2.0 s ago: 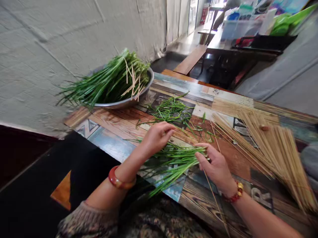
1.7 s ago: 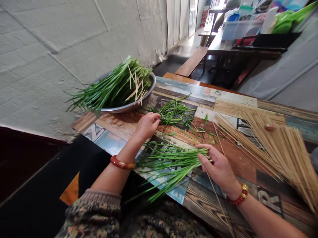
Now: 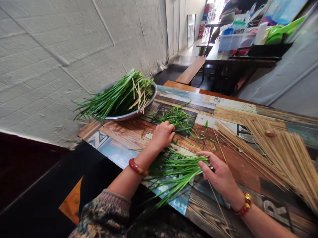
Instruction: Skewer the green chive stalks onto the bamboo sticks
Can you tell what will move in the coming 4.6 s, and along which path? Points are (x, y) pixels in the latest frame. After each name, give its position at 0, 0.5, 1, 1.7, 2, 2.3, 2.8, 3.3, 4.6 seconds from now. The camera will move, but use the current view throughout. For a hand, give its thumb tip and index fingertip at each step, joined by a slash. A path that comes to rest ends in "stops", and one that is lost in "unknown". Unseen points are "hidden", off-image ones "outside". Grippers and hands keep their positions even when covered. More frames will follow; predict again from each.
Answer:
bunch of green chives: (181, 169) (181, 168) (184, 165) (185, 166) (182, 166) (186, 171) (188, 166) (185, 159) (185, 158)
bamboo skewer: (218, 201) (218, 201) (219, 199) (217, 201) (216, 200) (216, 200) (218, 202) (224, 195) (224, 195)
thin green chive stalk: hidden (180, 140) (192, 143) (184, 145) hidden hidden hidden hidden hidden
left hand: (174, 133)/(175, 133) (179, 137)/(178, 140) (180, 144)/(182, 148) (174, 140)/(175, 144) (159, 127)/(159, 126) (197, 153)/(196, 154) (187, 144)/(187, 147) (182, 141)/(187, 139) (185, 141)/(189, 140)
right hand: (199, 162)/(196, 155) (200, 162)/(196, 155) (205, 158)/(200, 149) (209, 154)/(207, 159) (205, 156)/(202, 157) (205, 158)/(202, 159) (204, 174)/(218, 180) (204, 163)/(202, 165) (203, 161)/(201, 164)

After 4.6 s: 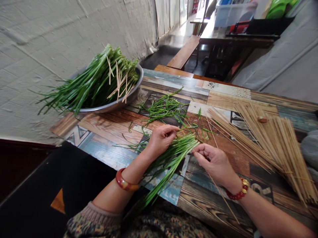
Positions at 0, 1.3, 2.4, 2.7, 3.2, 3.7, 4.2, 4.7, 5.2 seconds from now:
single green chive stalk: hidden hidden hidden hidden hidden (164, 112) (161, 120) (171, 137) (167, 139)
left hand: (176, 133)/(180, 131) (154, 119)/(156, 115) (158, 121)/(158, 124) (158, 116)/(159, 118) (164, 105)/(165, 107) (163, 104)/(159, 106) (157, 114)/(154, 117) (174, 134)/(174, 132) (162, 141)/(164, 142)

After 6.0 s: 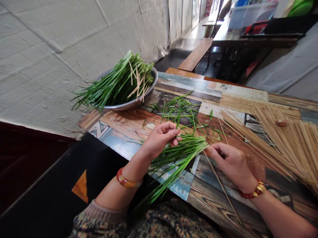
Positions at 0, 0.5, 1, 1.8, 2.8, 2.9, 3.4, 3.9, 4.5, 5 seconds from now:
bunch of green chives: (185, 149) (184, 164) (189, 156) (184, 152) (190, 154) (184, 153) stops
single green chive stalk: (177, 126) (197, 139) (191, 138) hidden hidden hidden hidden hidden hidden hidden
left hand: (182, 131)/(177, 132) (206, 146)/(199, 144) (197, 139)/(191, 138) (201, 157)/(200, 158) (200, 137)/(206, 138) (213, 150)/(217, 153) (188, 144)/(187, 152) (163, 125)/(160, 125) (207, 151)/(208, 155) (182, 134)/(184, 135)
right hand: (210, 149)/(209, 154) (206, 154)/(202, 149) (207, 153)/(206, 158) (207, 156)/(202, 155) (221, 142)/(217, 146) (224, 141)/(222, 145) (227, 139)/(226, 142) (222, 150)/(218, 153) (206, 155)/(203, 158) (206, 158)/(209, 162)

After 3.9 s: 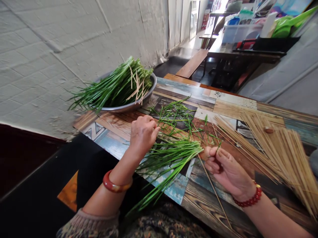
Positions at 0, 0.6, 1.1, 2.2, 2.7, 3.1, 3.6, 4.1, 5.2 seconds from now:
bamboo skewer: (214, 190) (214, 190) (215, 189) (222, 183) stops
left hand: (160, 128)/(157, 128) (201, 154)/(202, 157) (178, 137)/(180, 139) (168, 121)/(168, 122) (188, 133)/(187, 133) (187, 134)/(186, 135) (186, 133)/(186, 134) (186, 133)/(187, 135) (187, 137)/(185, 136)
right hand: (215, 153)/(212, 156) (201, 158)/(198, 161) (200, 161)/(203, 166) (202, 157)/(199, 158) stops

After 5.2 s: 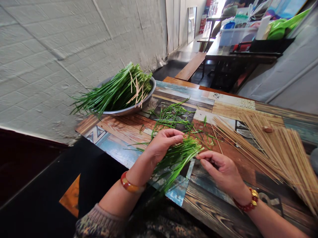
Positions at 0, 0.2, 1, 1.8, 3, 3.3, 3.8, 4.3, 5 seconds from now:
bunch of green chives: (180, 155) (180, 155) (179, 164) (176, 161) (176, 165) stops
bamboo skewer: (222, 184) (222, 183) (219, 184) (214, 182) (211, 191) stops
single green chive stalk: hidden hidden hidden (171, 118) (173, 131) (179, 131) (151, 136) (137, 138) (100, 141)
left hand: (186, 138)/(184, 138) (186, 139)/(184, 140) (191, 143)/(180, 149) (169, 120)/(170, 121) (170, 126)/(168, 130) (169, 132)/(167, 136) (141, 141)/(141, 144) (123, 145)/(131, 150) (91, 131)/(95, 133)
right hand: (201, 161)/(197, 160) (201, 160)/(197, 159) (200, 158)/(196, 159) (197, 158)/(195, 161) (208, 150)/(205, 151) (200, 139)/(196, 130) (164, 137)/(164, 133) (147, 133)/(154, 133) (108, 170)/(111, 167)

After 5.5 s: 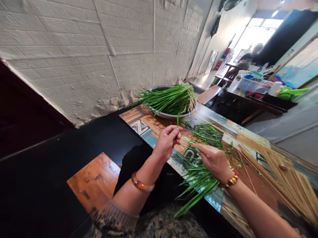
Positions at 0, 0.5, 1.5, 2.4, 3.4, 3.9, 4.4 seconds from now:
bunch of green chives: (201, 178) (201, 178) (201, 178) (204, 168) (210, 168) stops
bamboo skewer: (246, 201) (246, 201) (246, 201) (254, 204) (261, 202) stops
single green chive stalk: (179, 130) (190, 136) (206, 154) (220, 151) hidden hidden hidden
left hand: (182, 128)/(182, 131) (191, 139)/(191, 146) (210, 155)/(206, 161) (221, 150)/(217, 152) (238, 150)/(234, 153) (241, 149)/(235, 152) (241, 147)/(235, 149)
right hand: (201, 149)/(191, 145) (195, 135)/(190, 135) (219, 153)/(210, 150) (237, 175)/(238, 177) (245, 172)/(242, 175) stops

